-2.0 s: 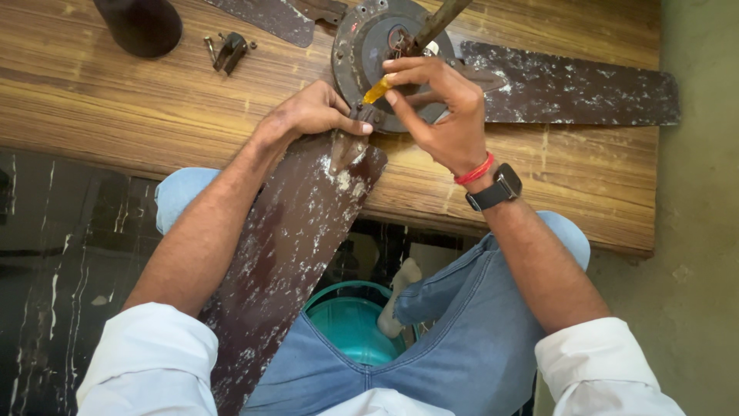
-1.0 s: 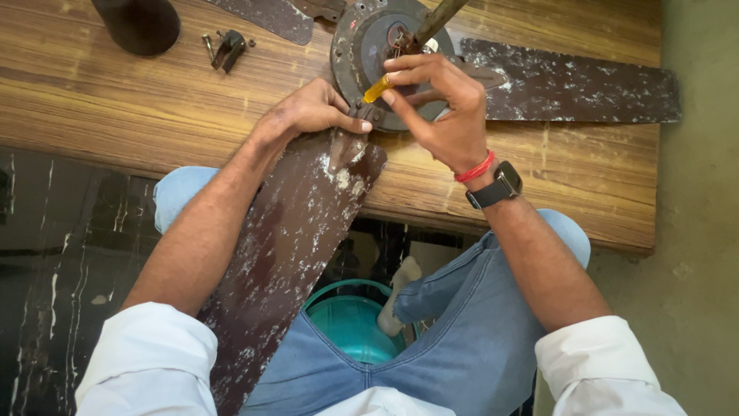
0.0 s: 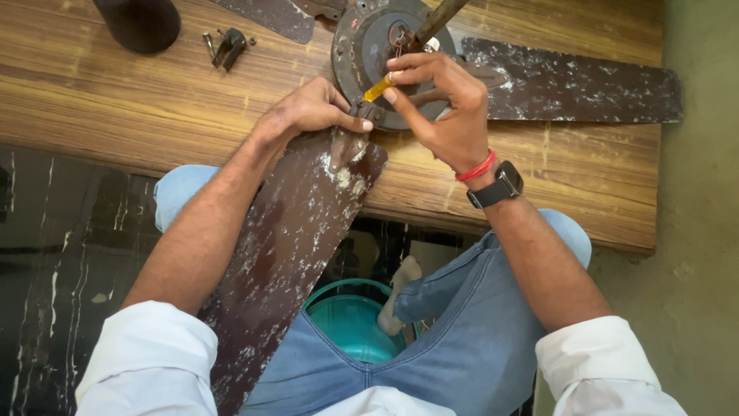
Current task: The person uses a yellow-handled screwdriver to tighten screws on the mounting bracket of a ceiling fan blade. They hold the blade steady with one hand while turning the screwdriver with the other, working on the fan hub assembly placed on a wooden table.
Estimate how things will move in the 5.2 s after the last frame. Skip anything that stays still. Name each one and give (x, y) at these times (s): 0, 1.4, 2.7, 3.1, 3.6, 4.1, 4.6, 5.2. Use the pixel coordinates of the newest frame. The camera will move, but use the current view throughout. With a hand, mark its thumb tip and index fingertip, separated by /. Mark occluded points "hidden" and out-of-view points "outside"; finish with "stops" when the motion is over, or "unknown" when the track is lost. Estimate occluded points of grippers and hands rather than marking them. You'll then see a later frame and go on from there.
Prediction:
right hand: (391, 90)/(395, 78) (391, 89)/(398, 80) (389, 90)/(387, 70) (386, 95)/(383, 69) (382, 98)/(389, 75) (381, 97)/(387, 78) (382, 95)/(388, 73) (372, 94)/(390, 88)

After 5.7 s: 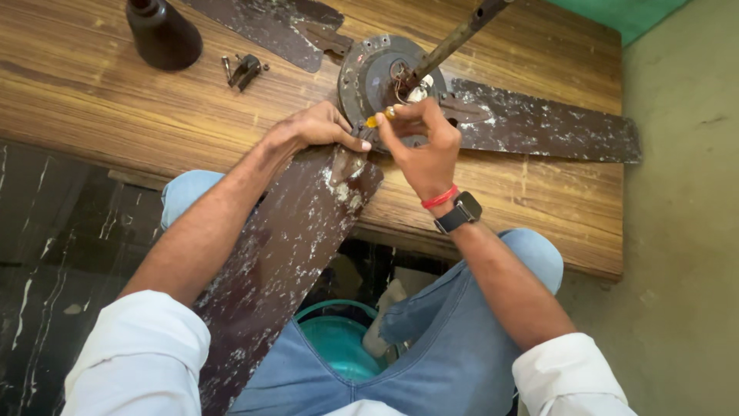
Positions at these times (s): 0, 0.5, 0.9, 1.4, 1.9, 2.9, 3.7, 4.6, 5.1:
yellow-handled screwdriver: (375, 120) (472, 144) (446, 180) (445, 183) (456, 161) (479, 112) (442, 123) (437, 127) (438, 133)
left hand: (363, 150)/(360, 146) (364, 148)/(361, 144) (365, 151)/(357, 149) (369, 130)/(346, 144) (368, 102)/(344, 131) (385, 52)/(384, 80) (374, 53)/(377, 77) (364, 50)/(360, 63) (358, 40)/(354, 66)
right hand: (381, 117)/(399, 115) (483, 124)/(480, 111) (428, 179)/(436, 172) (433, 179)/(439, 176) (438, 180)/(442, 172) (463, 110)/(458, 101) (418, 119)/(431, 97) (411, 122)/(425, 99) (416, 126)/(427, 111)

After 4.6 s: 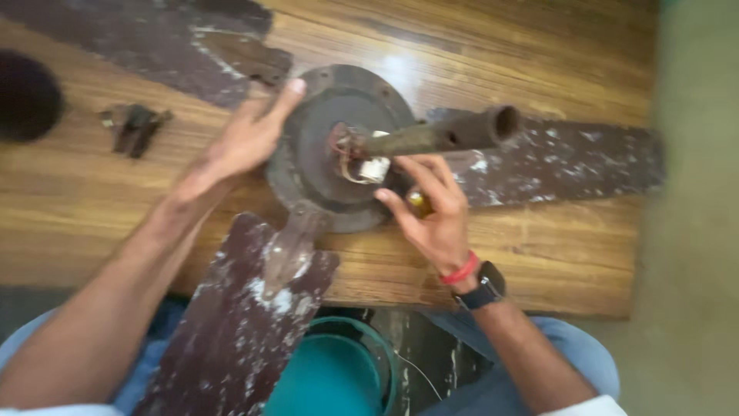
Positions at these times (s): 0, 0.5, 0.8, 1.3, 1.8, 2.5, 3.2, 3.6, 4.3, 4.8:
yellow-handled screwdriver: (418, 202) (419, 207) (421, 208) (418, 211) (419, 209) (418, 208) (427, 201) (424, 198) (464, 150) (413, 91)
brown paint-flecked fan blade: (156, 35) (156, 35) (156, 35) (137, 22) (154, 14) (159, 14) (207, 16) (271, 13) (270, 1) outside
left hand: (295, 88)/(301, 86) (282, 74)/(294, 86) (263, 88)/(276, 102) (263, 76)/(273, 75) (253, 56)/(274, 55) (218, 41)/(270, 53) (265, 76)/(255, 58) (280, 67)/(278, 44) (273, 59)/(270, 43) (264, 43)/(260, 27)
right hand: (380, 194)/(397, 158) (388, 196)/(402, 172) (393, 197)/(406, 173) (390, 199)/(400, 172) (392, 198)/(402, 171) (391, 196)/(399, 170) (401, 185)/(404, 167) (398, 183)/(401, 166) (432, 139)/(431, 115) (366, 89)/(365, 67)

